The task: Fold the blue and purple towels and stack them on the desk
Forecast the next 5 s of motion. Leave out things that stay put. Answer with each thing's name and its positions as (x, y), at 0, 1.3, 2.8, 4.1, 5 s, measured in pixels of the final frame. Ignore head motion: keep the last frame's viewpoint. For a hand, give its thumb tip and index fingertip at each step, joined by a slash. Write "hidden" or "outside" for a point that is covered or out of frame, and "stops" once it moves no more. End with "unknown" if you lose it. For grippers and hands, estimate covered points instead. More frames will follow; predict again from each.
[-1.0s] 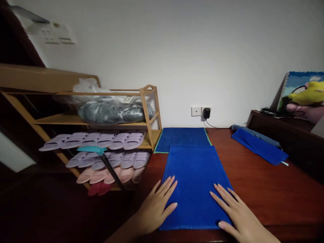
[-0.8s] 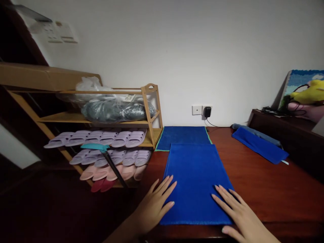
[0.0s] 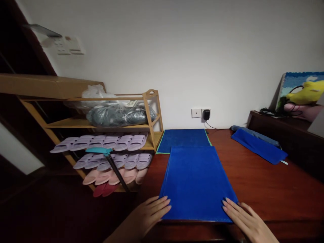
blue towel: (196, 180) (194, 183) (192, 172) (190, 176) (189, 168)
left hand: (160, 216)/(174, 208) (169, 194)/(174, 177) (175, 146)/(174, 145) (166, 136)/(164, 138) unknown
right hand: (235, 232)/(224, 210) (218, 202)/(213, 181) (210, 148)/(210, 145) (209, 138)/(212, 140) (205, 134)/(206, 135)

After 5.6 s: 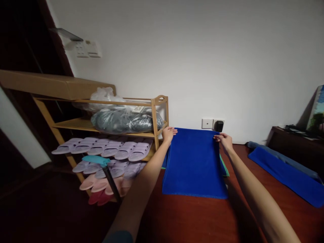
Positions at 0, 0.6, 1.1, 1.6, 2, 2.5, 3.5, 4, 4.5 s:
blue towel: (195, 163) (195, 162) (194, 166) (192, 169) (191, 169) (196, 170) (191, 170) (194, 161) (194, 161)
left hand: (174, 128)/(175, 128) (185, 151)/(183, 146) (183, 156)/(180, 151) (182, 159)/(180, 153) (182, 159)/(180, 153) (188, 172)/(187, 162) (188, 178)/(186, 166) (187, 166)/(185, 157) (187, 165)/(185, 156)
right hand: (215, 135)/(217, 134) (204, 155)/(207, 149) (204, 154)/(206, 152) (206, 149)/(208, 146) (199, 152)/(201, 147) (201, 172)/(202, 163) (206, 187)/(205, 174) (206, 173)/(205, 163) (284, 184)/(291, 178)

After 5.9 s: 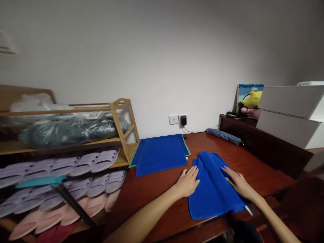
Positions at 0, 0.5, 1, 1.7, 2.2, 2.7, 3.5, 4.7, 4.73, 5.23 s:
blue towel: (214, 186) (214, 193) (202, 196) (188, 202) (186, 200) (186, 200) (188, 204) (181, 187) (181, 187) (185, 188)
left hand: (200, 180)/(200, 169) (195, 202)/(194, 183) (166, 224)/(167, 196) (135, 235)/(141, 203) (132, 203)/(134, 190) (134, 188)/(131, 190) unknown
right hand: (226, 177)/(222, 168) (231, 185)/(226, 175) (236, 188)/(231, 177) (240, 188)/(234, 177) (234, 168)/(231, 163) (225, 160)/(224, 157) (232, 153)/(232, 153) (221, 147)/(223, 143) (220, 148)/(221, 144) (221, 152)/(222, 148)

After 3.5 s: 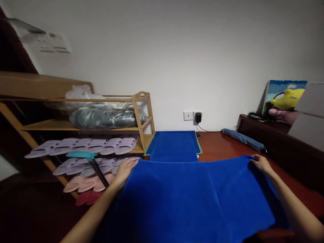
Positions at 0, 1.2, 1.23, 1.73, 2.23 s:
blue towel: (195, 201) (190, 188) (190, 188) (195, 188) (193, 187)
right hand: (251, 159)/(250, 159) (238, 151)/(240, 147) (236, 152)/(238, 147) (237, 156)/(239, 152) (240, 166)/(239, 158)

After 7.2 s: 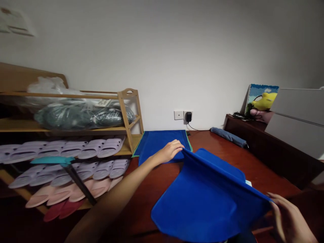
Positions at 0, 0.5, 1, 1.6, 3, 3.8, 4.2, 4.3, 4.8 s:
blue towel: (210, 194) (209, 209) (197, 203) (179, 192) (179, 182) (178, 183) (178, 180) (177, 181) (178, 183)
left hand: (182, 149)/(186, 151) (152, 167)/(158, 171) (134, 163)/(137, 171) (154, 155)/(149, 160) (154, 147)/(150, 154) (155, 153)/(155, 154) (156, 147)/(157, 148) (156, 148)/(158, 149) (155, 154)/(155, 154)

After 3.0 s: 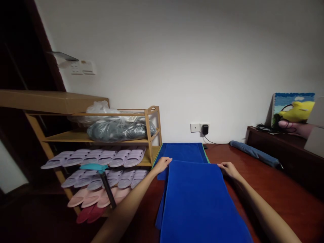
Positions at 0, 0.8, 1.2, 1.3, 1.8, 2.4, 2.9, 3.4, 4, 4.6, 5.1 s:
blue towel: (199, 201) (198, 202) (197, 199) (197, 200) (198, 202) (196, 194) (195, 193) (194, 191) (196, 194) (195, 196) (194, 196)
left hand: (173, 159)/(170, 166) (174, 166)/(174, 166) (174, 159)/(176, 160) (175, 160)/(177, 161) (174, 167)/(174, 167) (174, 156)/(175, 157) (173, 162)/(172, 159) (165, 192)/(165, 186) (165, 222)/(174, 215) (156, 214)/(163, 216) (176, 159)/(175, 156)
right hand: (218, 164)/(222, 171) (217, 167)/(219, 169) (216, 163)/(216, 166) (215, 165)/(214, 165) (216, 169)/(214, 168) (217, 162)/(217, 165) (219, 171)/(220, 171) (229, 230)/(225, 208) outside/(230, 229) outside/(234, 240) unknown

